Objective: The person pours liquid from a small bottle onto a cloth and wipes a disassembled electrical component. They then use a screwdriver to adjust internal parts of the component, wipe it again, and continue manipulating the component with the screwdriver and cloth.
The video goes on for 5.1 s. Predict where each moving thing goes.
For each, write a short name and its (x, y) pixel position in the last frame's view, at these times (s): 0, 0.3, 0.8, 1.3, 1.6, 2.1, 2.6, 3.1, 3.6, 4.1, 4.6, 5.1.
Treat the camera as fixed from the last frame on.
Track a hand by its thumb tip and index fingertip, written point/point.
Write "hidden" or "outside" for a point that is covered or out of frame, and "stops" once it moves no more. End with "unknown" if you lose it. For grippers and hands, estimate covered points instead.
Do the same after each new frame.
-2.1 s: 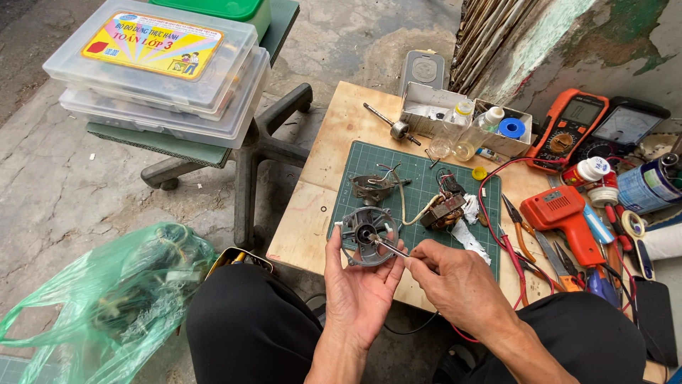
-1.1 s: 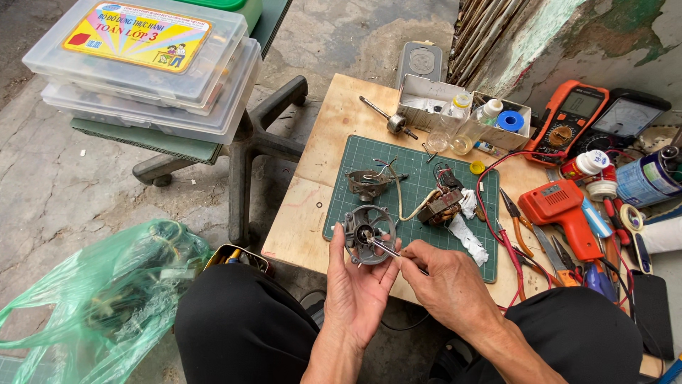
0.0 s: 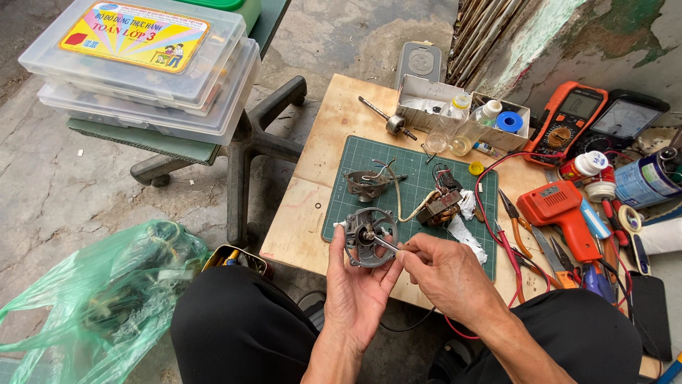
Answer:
metal tweezers: (396, 251) (400, 251) (399, 252) (391, 252) (390, 249) (384, 244) (395, 244) (391, 251) (400, 247) (397, 248) (401, 244) (394, 233)
left hand: (338, 229)/(371, 230) (340, 230)/(367, 226) (346, 232)/(371, 230) (356, 234)/(372, 231) (357, 230)/(377, 232) (352, 230)/(375, 235) (345, 229)/(375, 235) stops
right hand: (404, 256)/(405, 269) (406, 256)/(413, 263) (406, 257)/(417, 263) (396, 255)/(398, 265) (404, 250)/(404, 250) (408, 257)/(402, 255) (410, 251)/(414, 252) (401, 257)/(413, 263) (410, 254)/(428, 266) (406, 255)/(415, 255) (406, 252)/(415, 261) (405, 241)/(417, 251)

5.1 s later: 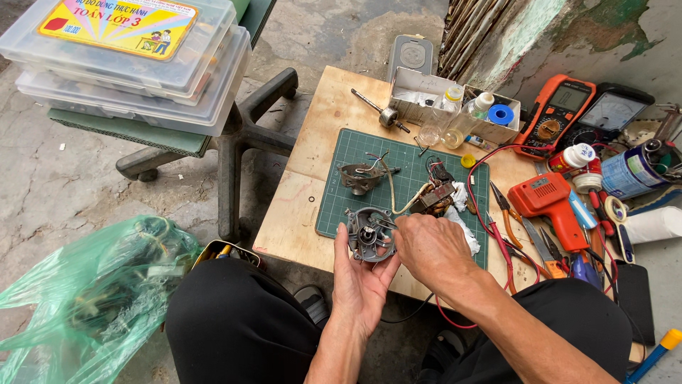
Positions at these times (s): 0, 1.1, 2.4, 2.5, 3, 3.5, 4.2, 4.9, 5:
light gray metal motor end housing: (371, 235) (367, 233) (387, 186) (391, 183) (398, 188) (398, 190) stops
metal tweezers: (388, 224) (387, 239) (419, 185) (424, 185) (441, 186) (449, 187) (449, 193) (449, 199) (446, 201)
left hand: (340, 225)/(372, 228) (336, 226)/(365, 226) (361, 158)/(394, 183) (367, 155)/(401, 183) (372, 172)/(404, 179) (373, 174)/(402, 183) (372, 174)/(401, 184) (376, 175)/(406, 185) (378, 174)/(405, 184)
right hand: (398, 232)/(411, 242) (402, 246)/(415, 258) (391, 198)/(393, 178) (393, 191)/(391, 179) (414, 192)/(412, 182) (419, 187)/(416, 182) (419, 194)/(416, 188) stops

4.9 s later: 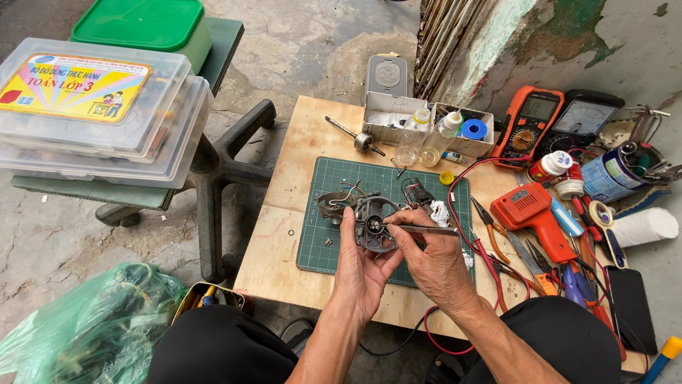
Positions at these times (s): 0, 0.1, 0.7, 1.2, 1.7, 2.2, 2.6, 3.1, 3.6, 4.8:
light gray metal motor end housing: (375, 224) (376, 223) (384, 213) (353, 208) (336, 222) (346, 222) (362, 226) (368, 228) (368, 226) (318, 151)
metal tweezers: (422, 229) (419, 232) (442, 225) (451, 218) (455, 226) (458, 229) (428, 235) (414, 240) (424, 236) (464, 219)
left hand: (347, 210)/(381, 216) (348, 210)/(380, 214) (374, 209)/(373, 211) (324, 201)/(349, 197) (304, 214)/(352, 216) (314, 211)/(355, 217) (334, 212)/(371, 216) (345, 214)/(370, 214) (343, 212)/(373, 211) (323, 133)/(315, 144)
right hand: (392, 228)/(388, 223) (391, 231)/(386, 224) (406, 221)/(402, 216) (420, 212)/(423, 208) (421, 219)/(418, 217) (423, 223)/(421, 221) (393, 229)/(390, 221) (383, 236)/(381, 225) (394, 229)/(391, 220) (430, 213)/(428, 208)

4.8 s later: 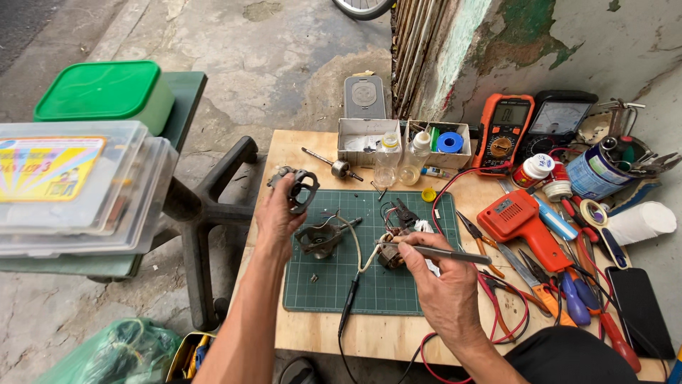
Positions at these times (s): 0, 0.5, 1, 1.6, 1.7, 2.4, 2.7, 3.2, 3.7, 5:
light gray metal motor end housing: (295, 188) (303, 193) (304, 170) stops
metal tweezers: (439, 252) (429, 248) (441, 257) (424, 262) (416, 262) (349, 265) (344, 274) (348, 278) (338, 272) (337, 266)
dark round motor housing with wires: (319, 239) (319, 239) (316, 237) (295, 266) (318, 270) (321, 275) stops
left hand: (289, 177)/(287, 184) (293, 178)/(301, 193) (332, 240)/(300, 226) (317, 279)/(272, 259) (338, 285)/(294, 260) (337, 291)/(293, 268) stops
right hand: (403, 249)/(402, 243) (396, 243)/(394, 239) (405, 253)/(403, 248) (389, 260)/(388, 255) (381, 262)/(379, 258) (329, 274)/(329, 276) (329, 281)/(324, 274) (331, 285)/(329, 280) (319, 285)/(321, 289) (319, 274)/(318, 276)

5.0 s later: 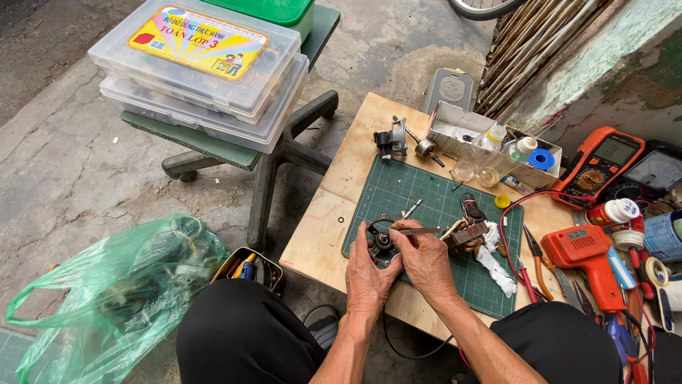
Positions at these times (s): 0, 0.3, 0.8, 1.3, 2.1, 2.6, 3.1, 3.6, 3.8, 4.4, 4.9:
metal tweezers: (413, 231) (420, 231) (416, 232) (412, 238) (412, 245) (416, 243) (413, 246) (409, 247) (407, 248) (416, 249) (422, 239)
right hand: (393, 233)/(391, 235) (396, 232)/(395, 232) (394, 234)/(392, 231) (390, 237)/(388, 236) (391, 241)/(390, 237) (392, 240)/(392, 236) (392, 242)/(391, 237) (390, 244)/(388, 239) (390, 244)/(387, 242) (396, 251)/(395, 244) (404, 237)/(400, 234)

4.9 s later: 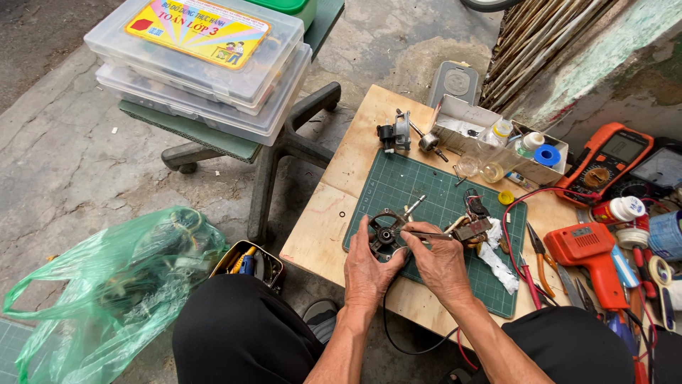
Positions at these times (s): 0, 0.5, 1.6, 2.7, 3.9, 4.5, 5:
metal tweezers: (424, 234) (411, 239) (415, 231) (424, 235) (428, 236) (417, 255) (415, 253)
right hand: (407, 232)/(403, 229) (393, 237)/(391, 234) (396, 230)/(394, 226) (400, 233)/(398, 228) (407, 238)/(405, 234) (396, 246)/(390, 241) (398, 251)/(393, 246)

